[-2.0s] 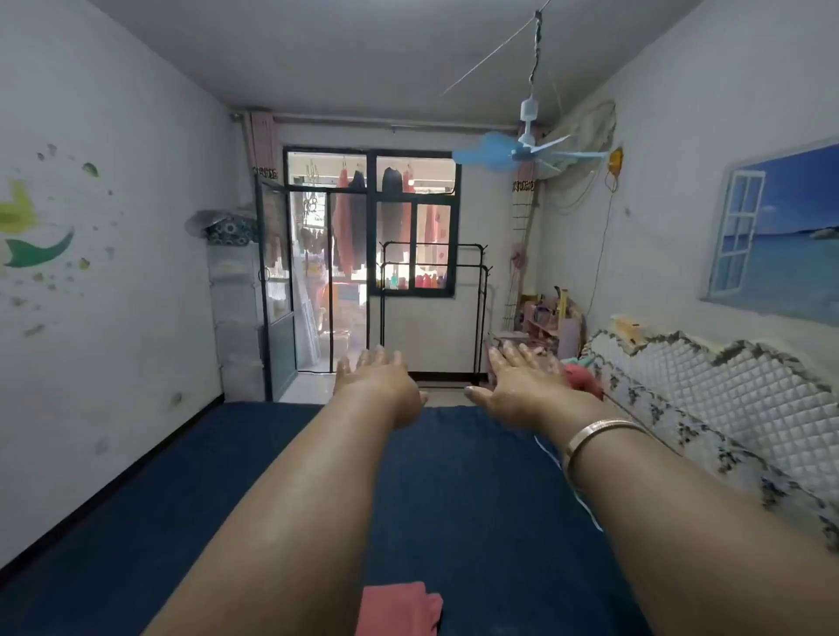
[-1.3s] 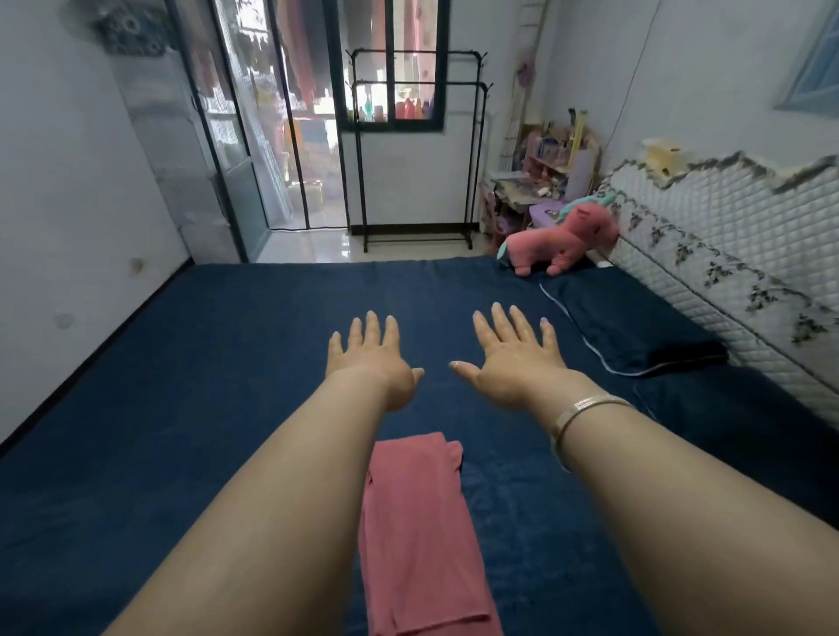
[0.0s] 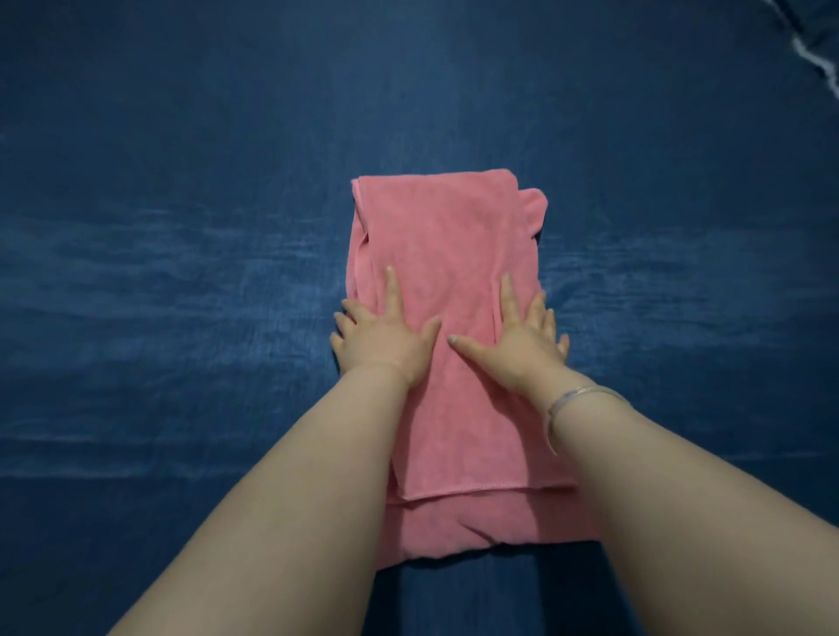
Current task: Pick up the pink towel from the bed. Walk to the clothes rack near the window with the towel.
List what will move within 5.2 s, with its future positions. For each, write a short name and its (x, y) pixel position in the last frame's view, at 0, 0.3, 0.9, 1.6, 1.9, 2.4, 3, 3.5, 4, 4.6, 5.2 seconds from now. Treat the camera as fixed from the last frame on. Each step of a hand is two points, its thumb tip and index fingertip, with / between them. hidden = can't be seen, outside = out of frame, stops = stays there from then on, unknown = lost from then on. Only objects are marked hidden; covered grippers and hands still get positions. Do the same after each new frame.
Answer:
pink towel: (454, 361) (453, 371) (335, 290) hidden hidden hidden hidden hidden hidden hidden hidden
left hand: (436, 314)/(384, 268) (436, 324)/(412, 280) (304, 213)/(283, 154) unknown
right hand: (449, 334)/(508, 272) (457, 342)/(482, 278) (372, 232)/(370, 121) unknown

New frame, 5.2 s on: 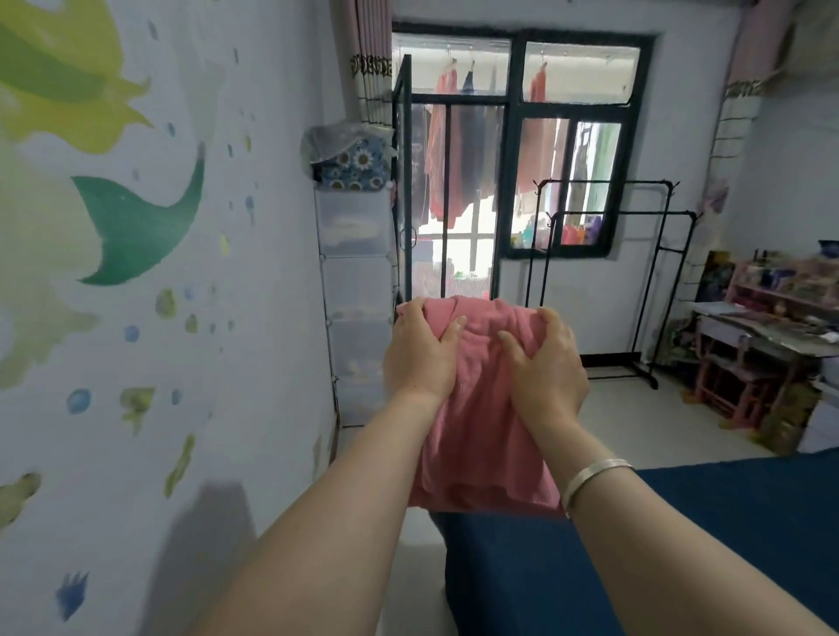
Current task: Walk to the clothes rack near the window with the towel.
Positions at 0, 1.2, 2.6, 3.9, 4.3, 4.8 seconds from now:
pink towel: (482, 404) (473, 263) (604, 229) (648, 208) (642, 208) (630, 222)
left hand: (459, 315)/(427, 301) (474, 230)/(467, 228) (605, 206)/(599, 205) (644, 194)/(636, 189) (638, 193)/(632, 188) (620, 206)/(617, 205)
right hand: (502, 327)/(537, 310) (485, 237)/(502, 232) (614, 212)/(626, 205) (654, 196)/(657, 191) (650, 196)/(650, 191) (637, 211)/(636, 206)

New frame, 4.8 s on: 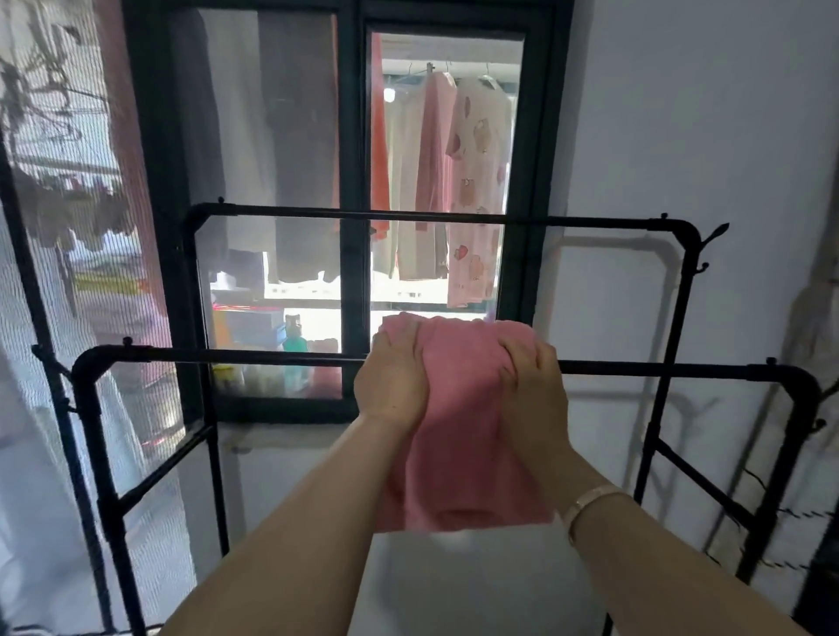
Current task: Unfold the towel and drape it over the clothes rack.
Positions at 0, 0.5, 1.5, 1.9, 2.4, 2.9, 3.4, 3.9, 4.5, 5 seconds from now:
left hand: (410, 334)/(415, 324) (427, 335)/(423, 359) (463, 455)/(391, 408) (436, 463)/(432, 457) (440, 438)/(439, 419) (458, 431)/(483, 437) (462, 461)/(471, 469) (436, 365)/(420, 345) (443, 374)/(416, 348) (449, 377)/(418, 354)
right hand: (502, 365)/(502, 335) (505, 359)/(502, 350) (510, 449)/(538, 384) (531, 461)/(540, 429) (531, 445)/(532, 403) (490, 418)/(483, 415) (491, 423)/(493, 399) (512, 378)/(491, 378) (472, 357)/(467, 338) (505, 336)/(499, 312)

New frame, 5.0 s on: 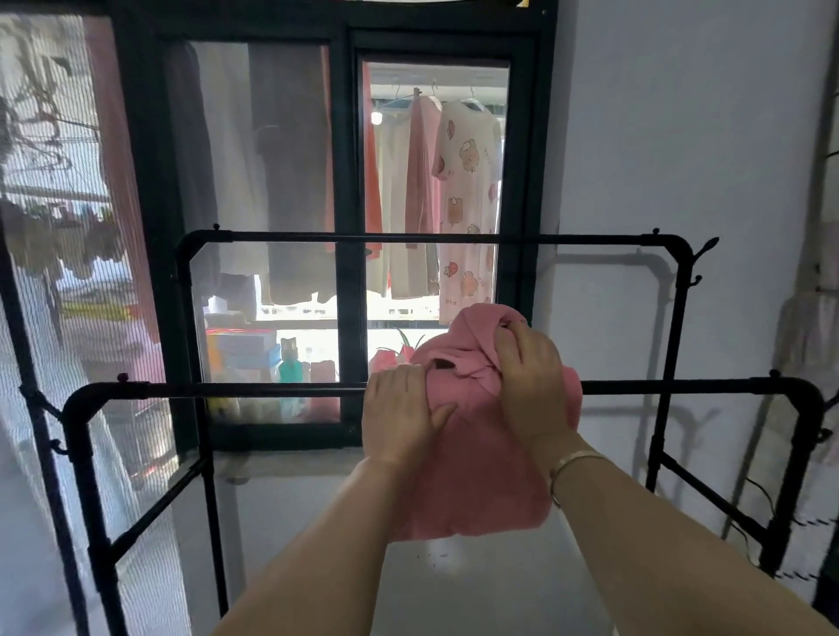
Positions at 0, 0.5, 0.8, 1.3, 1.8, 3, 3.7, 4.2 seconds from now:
pink towel: (472, 426) (476, 450) (472, 461) (473, 478) (466, 490) (472, 497) (475, 487) (466, 491)
left hand: (456, 399)/(423, 378) (454, 401)/(433, 366) (433, 380)/(434, 374) (435, 381)/(435, 376) (433, 381)/(434, 376) (417, 357)/(402, 383) (418, 342)/(418, 369) (390, 340)/(410, 361)
right hand: (510, 357)/(504, 332) (500, 392)/(523, 351) (491, 386)/(525, 337) (514, 370)/(511, 379) (500, 378)/(496, 399) (517, 353)/(516, 367) (525, 337)/(526, 362) (510, 354)/(512, 376)

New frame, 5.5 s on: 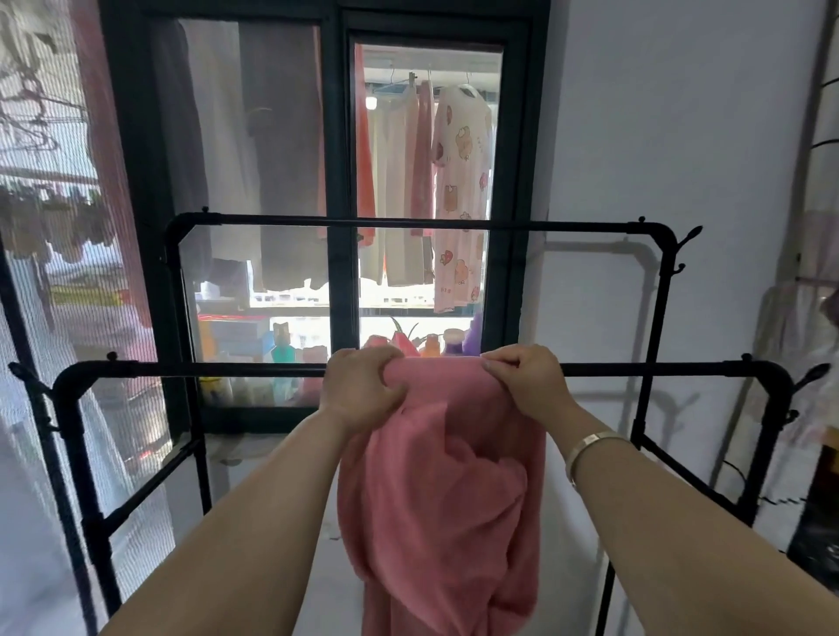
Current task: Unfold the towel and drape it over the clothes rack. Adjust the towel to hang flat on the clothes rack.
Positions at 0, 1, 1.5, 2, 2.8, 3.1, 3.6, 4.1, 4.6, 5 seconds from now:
pink towel: (443, 485) (423, 507) (429, 507) (399, 506) (401, 505) (394, 501) (378, 497) (395, 499) (397, 504) (417, 503)
left hand: (405, 382)/(404, 359) (386, 341)/(376, 363) (350, 349)/(353, 369) (327, 357)/(318, 355) (348, 344)/(346, 364) (317, 366)/(342, 359) (322, 368)/(346, 357) (366, 369)/(370, 352) (373, 348)/(379, 361) (419, 364)/(422, 358)
right hand: (484, 360)/(478, 358) (493, 350)/(486, 357) (483, 342)/(480, 363) (414, 383)/(424, 346) (417, 375)/(424, 341) (353, 375)/(360, 344) (349, 369)/(352, 352) (400, 379)/(383, 349) (439, 384)/(427, 362) (444, 375)/(431, 354)

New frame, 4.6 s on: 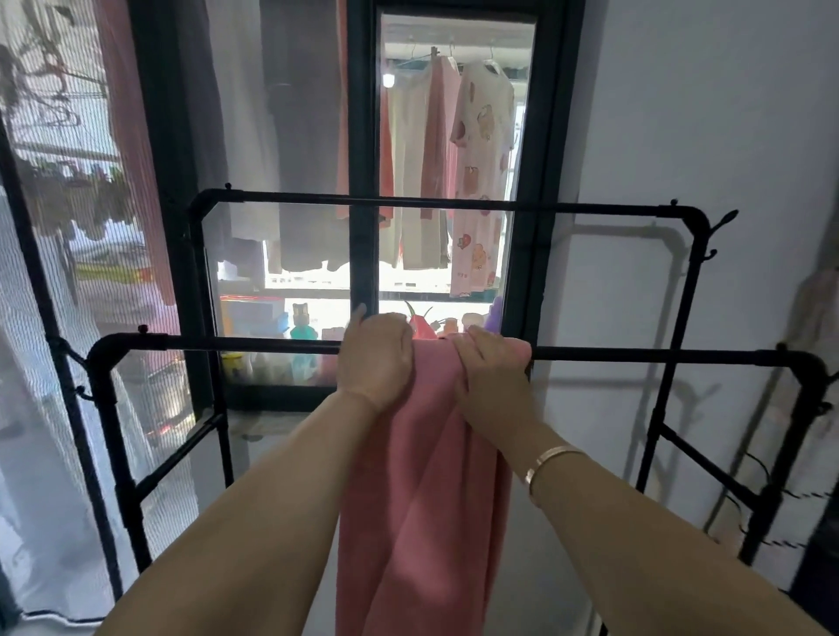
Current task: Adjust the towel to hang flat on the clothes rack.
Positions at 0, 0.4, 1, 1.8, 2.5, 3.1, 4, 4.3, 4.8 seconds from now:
pink towel: (425, 483) (445, 482) (453, 476) (463, 481) (473, 486) (471, 485) (522, 488) (525, 485) (526, 471)
left hand: (402, 328)/(407, 342) (448, 345)/(450, 340) (411, 330)/(417, 342) (486, 340)/(487, 338) (486, 340)/(486, 346) (483, 343)/(488, 342) (507, 338)/(509, 331) (531, 336)/(538, 341) (499, 336)/(518, 328)
right hand: (467, 366)/(455, 343) (473, 357)/(460, 335) (496, 361)/(486, 333) (512, 369)/(516, 330) (534, 377)/(521, 336) (537, 384)/(522, 341) (600, 354)/(593, 365) (595, 366)/(588, 343) (647, 365)/(638, 362)

